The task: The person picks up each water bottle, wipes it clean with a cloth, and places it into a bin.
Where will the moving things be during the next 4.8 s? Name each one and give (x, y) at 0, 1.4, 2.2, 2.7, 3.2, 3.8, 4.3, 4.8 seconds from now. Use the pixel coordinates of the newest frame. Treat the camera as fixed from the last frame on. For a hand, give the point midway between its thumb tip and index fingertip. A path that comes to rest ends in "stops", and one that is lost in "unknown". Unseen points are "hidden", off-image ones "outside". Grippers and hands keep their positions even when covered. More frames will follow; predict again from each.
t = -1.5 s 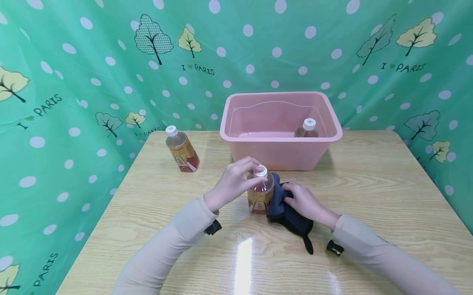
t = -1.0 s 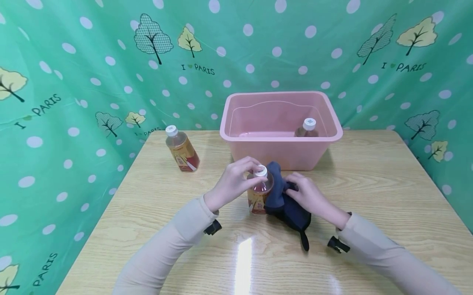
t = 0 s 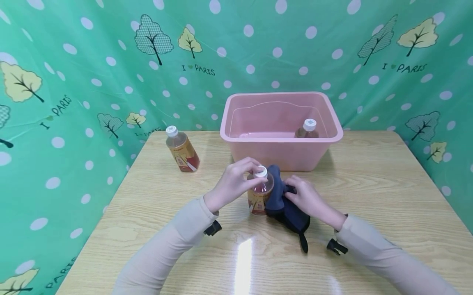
dark blue-black cloth: (285, 206) (288, 214) (303, 213) (306, 214) (306, 214) (296, 208) (287, 204) (285, 205)
right hand: (281, 191) (280, 198) (301, 200) (304, 202) (303, 202) (296, 195) (286, 189) (284, 190)

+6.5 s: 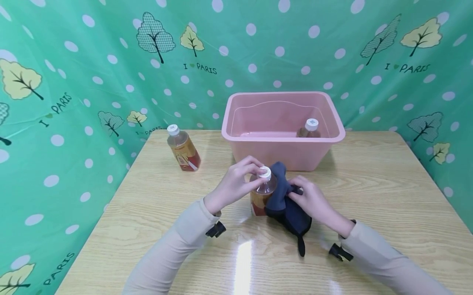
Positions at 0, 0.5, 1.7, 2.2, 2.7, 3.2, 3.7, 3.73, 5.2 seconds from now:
dark blue-black cloth: (287, 206) (286, 203) (289, 217) (288, 214) (287, 205) (287, 206) (287, 211) (287, 212) (294, 216)
right hand: (285, 191) (286, 190) (282, 200) (284, 199) (285, 190) (284, 192) (283, 196) (283, 197) (292, 202)

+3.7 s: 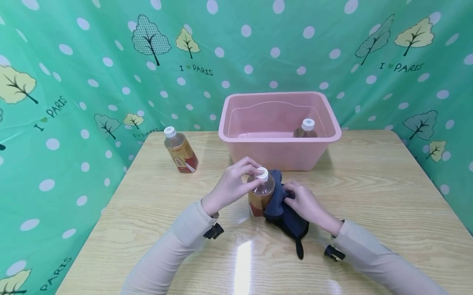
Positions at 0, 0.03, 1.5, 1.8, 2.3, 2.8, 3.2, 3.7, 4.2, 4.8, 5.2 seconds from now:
dark blue-black cloth: (285, 211) (285, 212) (292, 216) (296, 216) (298, 215) (298, 215) (298, 215) (292, 207) (287, 203) (286, 205) (286, 209)
right hand: (281, 197) (281, 197) (290, 202) (294, 202) (297, 203) (297, 202) (296, 202) (293, 194) (288, 190) (285, 192) (284, 196)

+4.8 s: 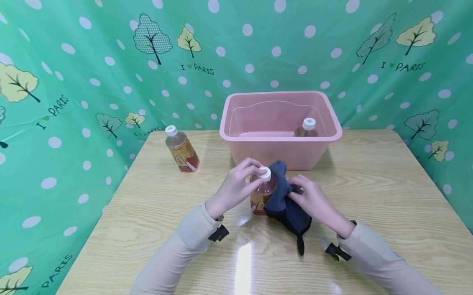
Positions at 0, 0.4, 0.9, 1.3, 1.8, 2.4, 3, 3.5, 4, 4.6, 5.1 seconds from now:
dark blue-black cloth: (287, 204) (287, 208) (288, 214) (288, 215) (288, 209) (286, 203) (286, 206) (287, 211) (287, 215) (287, 213) (286, 206)
right hand: (286, 191) (285, 195) (283, 199) (283, 200) (284, 195) (285, 190) (285, 193) (284, 198) (283, 201) (284, 200) (285, 193)

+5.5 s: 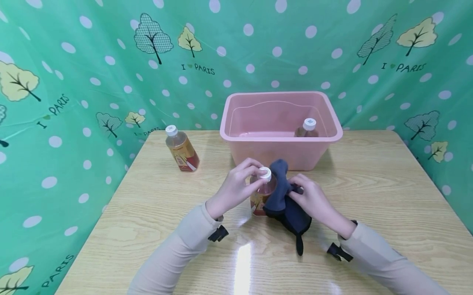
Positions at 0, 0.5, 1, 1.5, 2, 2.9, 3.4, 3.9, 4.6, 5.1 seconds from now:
dark blue-black cloth: (286, 203) (287, 206) (286, 210) (288, 215) (289, 214) (301, 213) (301, 213) (299, 213) (291, 202) (289, 203)
right hand: (286, 190) (285, 193) (284, 197) (283, 200) (285, 200) (301, 201) (301, 202) (299, 201) (291, 190) (287, 192)

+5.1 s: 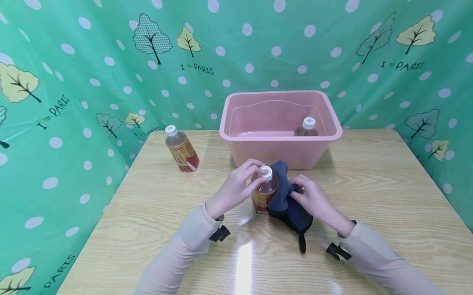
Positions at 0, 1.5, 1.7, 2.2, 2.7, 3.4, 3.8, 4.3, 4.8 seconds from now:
dark blue-black cloth: (289, 202) (289, 206) (289, 202) (289, 205) (289, 213) (287, 206) (287, 201) (289, 207) (289, 213)

